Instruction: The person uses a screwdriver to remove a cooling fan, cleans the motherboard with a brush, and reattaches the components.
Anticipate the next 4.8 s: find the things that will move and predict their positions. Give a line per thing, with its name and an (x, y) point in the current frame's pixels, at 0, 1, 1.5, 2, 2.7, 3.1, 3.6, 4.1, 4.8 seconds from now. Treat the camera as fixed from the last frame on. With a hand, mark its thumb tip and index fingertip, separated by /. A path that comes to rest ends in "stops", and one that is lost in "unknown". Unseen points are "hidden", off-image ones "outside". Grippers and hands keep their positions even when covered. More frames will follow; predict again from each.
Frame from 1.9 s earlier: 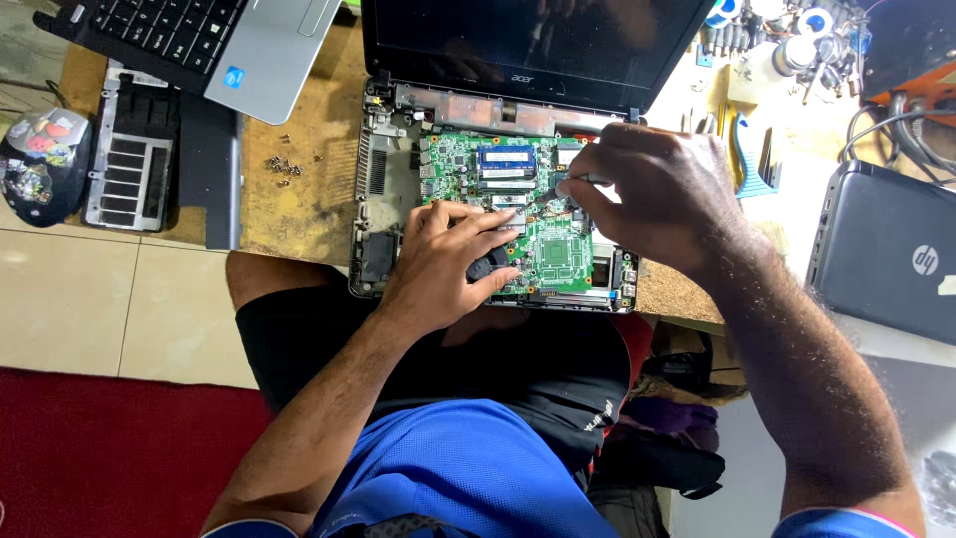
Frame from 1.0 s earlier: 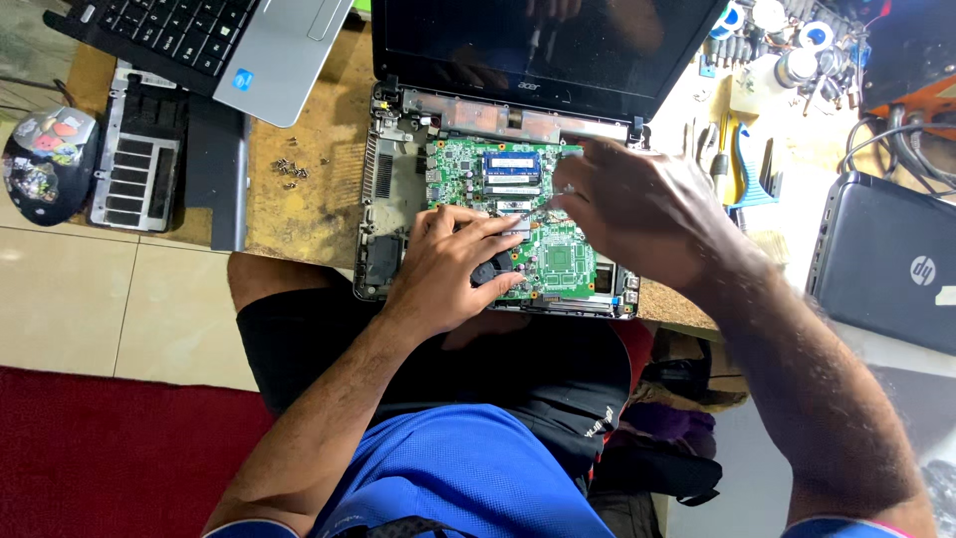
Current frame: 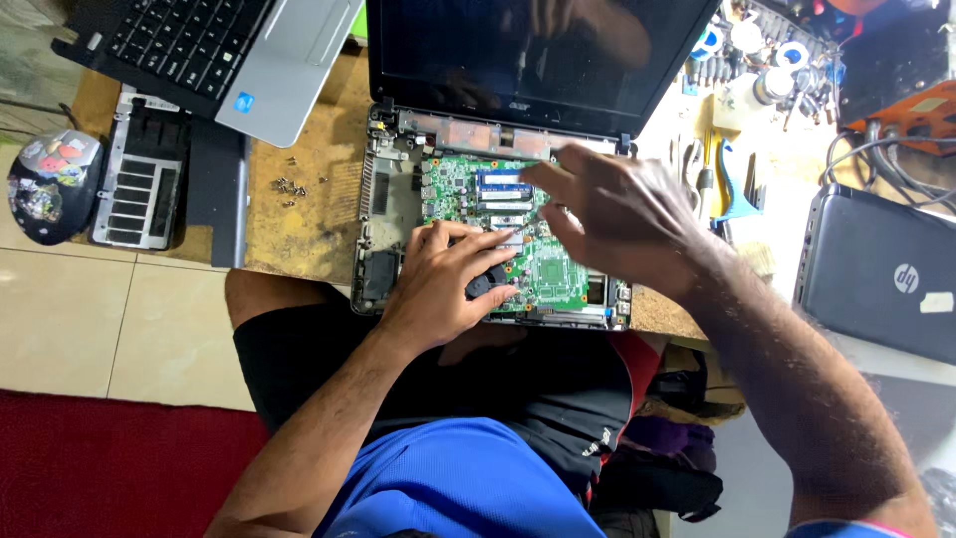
black and silver screwdriver: (548, 206) (540, 203) (541, 211) (560, 247) (537, 252) (524, 249) stops
right hand: (545, 207)/(547, 197) (534, 202)/(550, 190) (538, 218)/(537, 192) (563, 247)/(556, 245) (547, 250)/(541, 243) (533, 256)/(533, 240) (534, 250)/(532, 241) (530, 256)/(497, 223) (519, 249)/(515, 235)

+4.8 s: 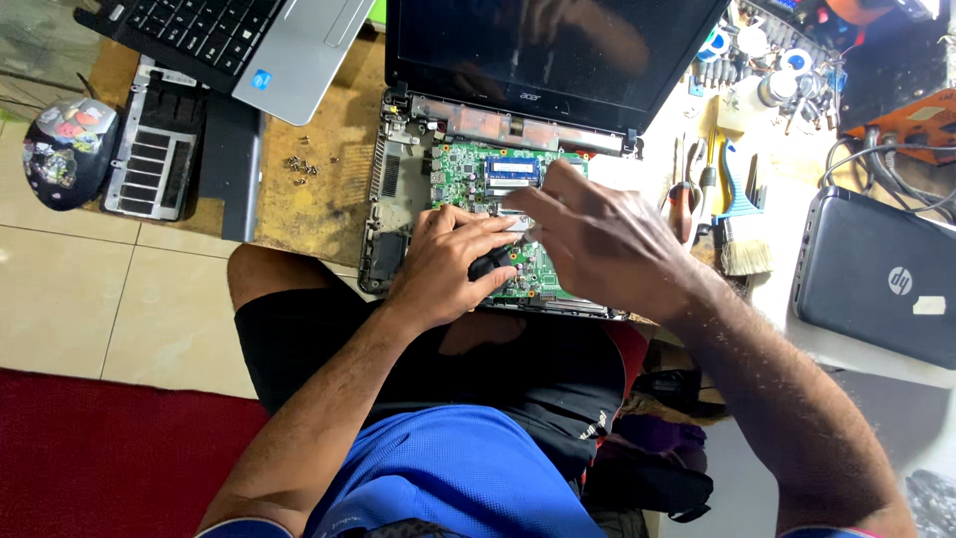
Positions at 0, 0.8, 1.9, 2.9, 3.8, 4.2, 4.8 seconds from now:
black and silver screwdriver: (532, 232) (529, 235) (546, 287) hidden hidden (562, 273) (547, 292)
right hand: (527, 231)/(522, 217) (523, 244)/(514, 207) (551, 286)/(555, 286) (539, 295)/(503, 275) (537, 279)/(525, 274) (548, 283)/(537, 246) (545, 305)/(530, 276)

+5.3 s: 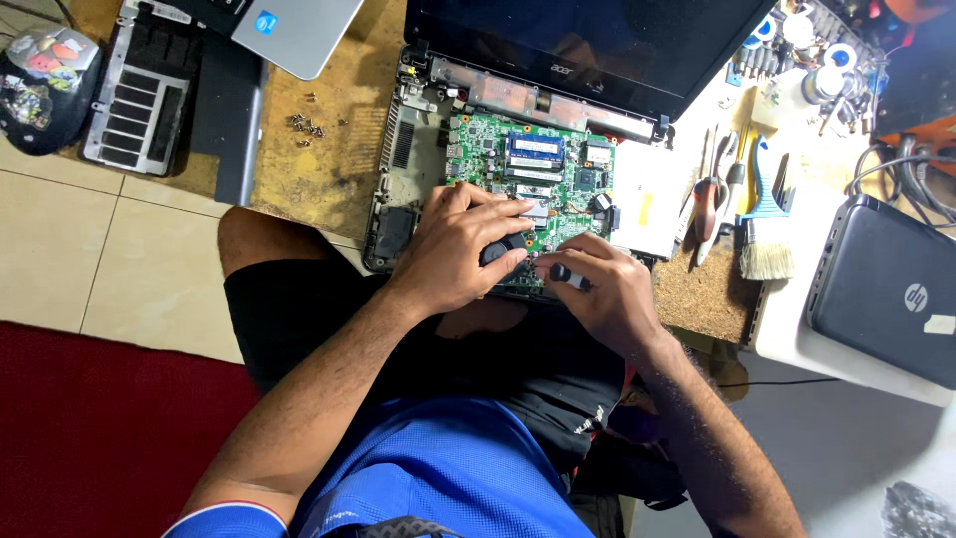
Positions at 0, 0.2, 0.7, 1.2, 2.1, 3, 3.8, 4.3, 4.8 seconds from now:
black and silver screwdriver: (563, 275) (566, 274) (568, 275) (559, 279) (546, 285) (590, 159) (621, 155) (611, 166) (630, 164)
left hand: (527, 250)/(527, 229) (526, 253)/(527, 231) (525, 248)/(527, 230) (526, 250)/(527, 230) (525, 250)/(527, 230) (512, 247)/(513, 155) (516, 247)/(522, 169) stops
right hand: (544, 273)/(538, 263) (542, 275)/(540, 262) (542, 272)/(541, 261) (544, 283)/(538, 267) (551, 284)/(545, 269) (565, 170)/(598, 131) (605, 159)/(638, 127) (590, 174)/(611, 155) (609, 169)/(626, 149)

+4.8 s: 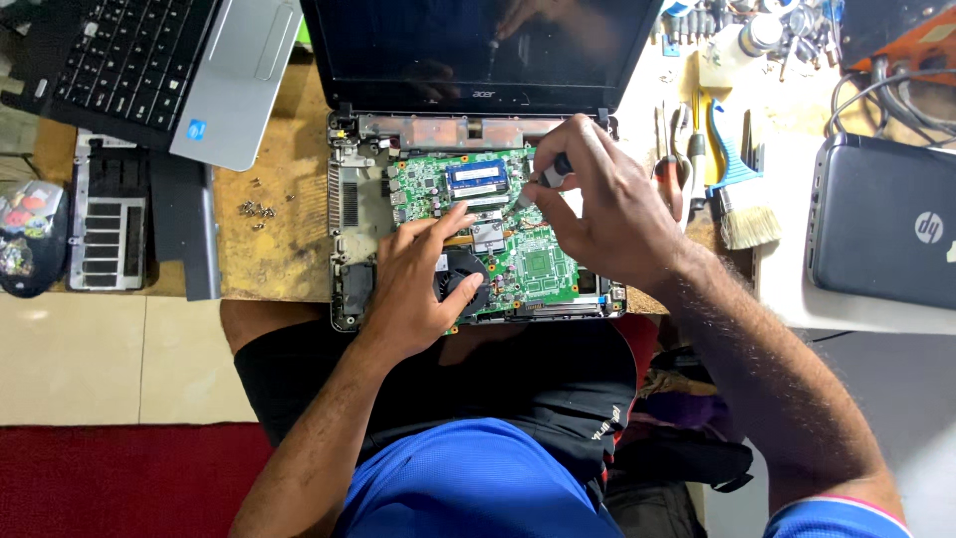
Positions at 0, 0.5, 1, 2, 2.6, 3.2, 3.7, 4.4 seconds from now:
black and silver screwdriver: (550, 178) (546, 180) (526, 193) (518, 240) (500, 243) (492, 209) (483, 207) (465, 210)
left hand: (478, 279)/(466, 203) (477, 272)/(465, 199) (480, 275)/(466, 202) (482, 283)/(488, 227) (479, 283)/(486, 224) (476, 283)/(448, 199) stops
right hand: (533, 187)/(540, 166) (527, 191)/(530, 170) (527, 202)/(515, 188) (520, 249)/(514, 230) (505, 252)/(512, 246) (494, 217)/(489, 201) (486, 213)/(483, 200) (478, 215)/(482, 207)

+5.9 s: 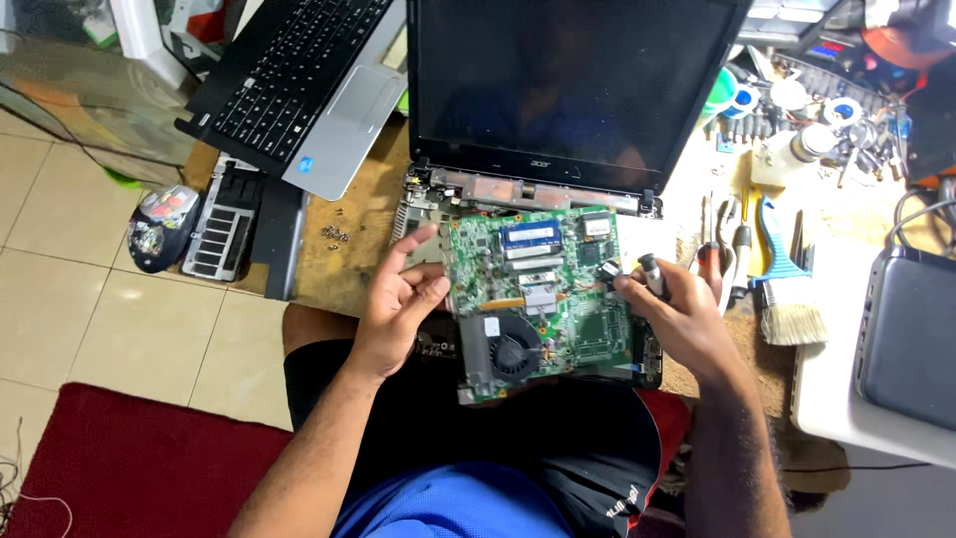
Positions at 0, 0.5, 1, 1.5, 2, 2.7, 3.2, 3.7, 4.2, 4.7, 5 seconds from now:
black and silver screwdriver: (653, 275) (683, 306) (713, 289) (564, 287) (558, 291) (562, 292) (586, 285) (576, 319) (656, 306) (659, 300) (651, 284)
green laptop motherboard with fan: (538, 302) (526, 321) (517, 245) (459, 284) stops
silver optical drive with yellow label: (645, 239) (645, 239) (645, 239) (645, 239) (645, 239) (645, 239) (645, 239) (645, 239) (620, 264) (601, 262) (602, 261)
left hand: (444, 281)/(427, 228) (426, 275)/(417, 232) (358, 271)/(334, 252) (336, 260)/(364, 234) (342, 266)/(359, 239) (496, 376)/(508, 319) (505, 374)/(511, 311) (538, 311)/(543, 278) (543, 304)/(548, 265) (541, 302)/(542, 252) (538, 302)/(542, 252)
right hand: (613, 279)/(619, 296) (625, 294)/(633, 269) (652, 261)/(656, 248) (517, 277)/(523, 285) (520, 277)/(529, 300) (532, 295)/(551, 264) (567, 292)/(568, 256) (564, 324)/(560, 304) (633, 300)/(660, 272) (627, 292)/(635, 276) (602, 291)/(654, 245)

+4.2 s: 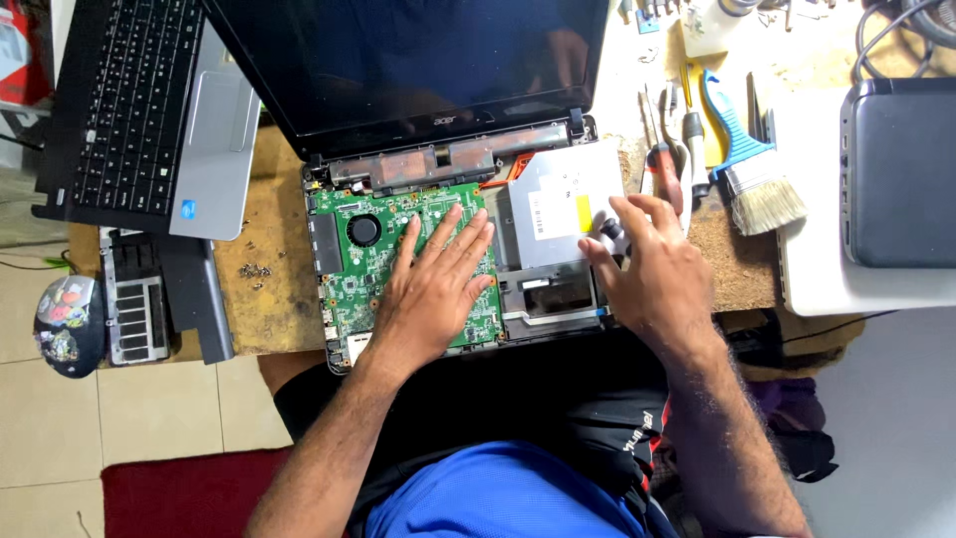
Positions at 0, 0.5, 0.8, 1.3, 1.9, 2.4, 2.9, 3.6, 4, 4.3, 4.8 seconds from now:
black and silver screwdriver: (615, 239) (617, 231) (603, 218) (602, 214) (649, 248) (564, 244) (532, 222) (513, 225) (391, 243) (323, 253) (293, 271)
silver optical drive with yellow label: (566, 205) (546, 208) (545, 208) (541, 210) (524, 213) stops
left hand: (494, 278)/(490, 230) (492, 275)/(478, 219) (489, 277)/(478, 220) (487, 274)/(479, 221) (447, 308)/(440, 262) (401, 359)/(377, 324) (356, 368)/(353, 330) (283, 260)/(278, 273) (292, 286)/(315, 294) (313, 303)/(306, 299) (305, 299)/(301, 292)
right hand: (588, 241)/(611, 199) (581, 233)/(586, 212) (553, 241)/(596, 173) (544, 239)/(596, 179) (624, 199)/(595, 203) (569, 244)/(562, 228) (542, 210)/(533, 229) (521, 212)/(517, 199) (390, 236)/(405, 221) (313, 250)/(333, 211) (282, 277)/(288, 235)

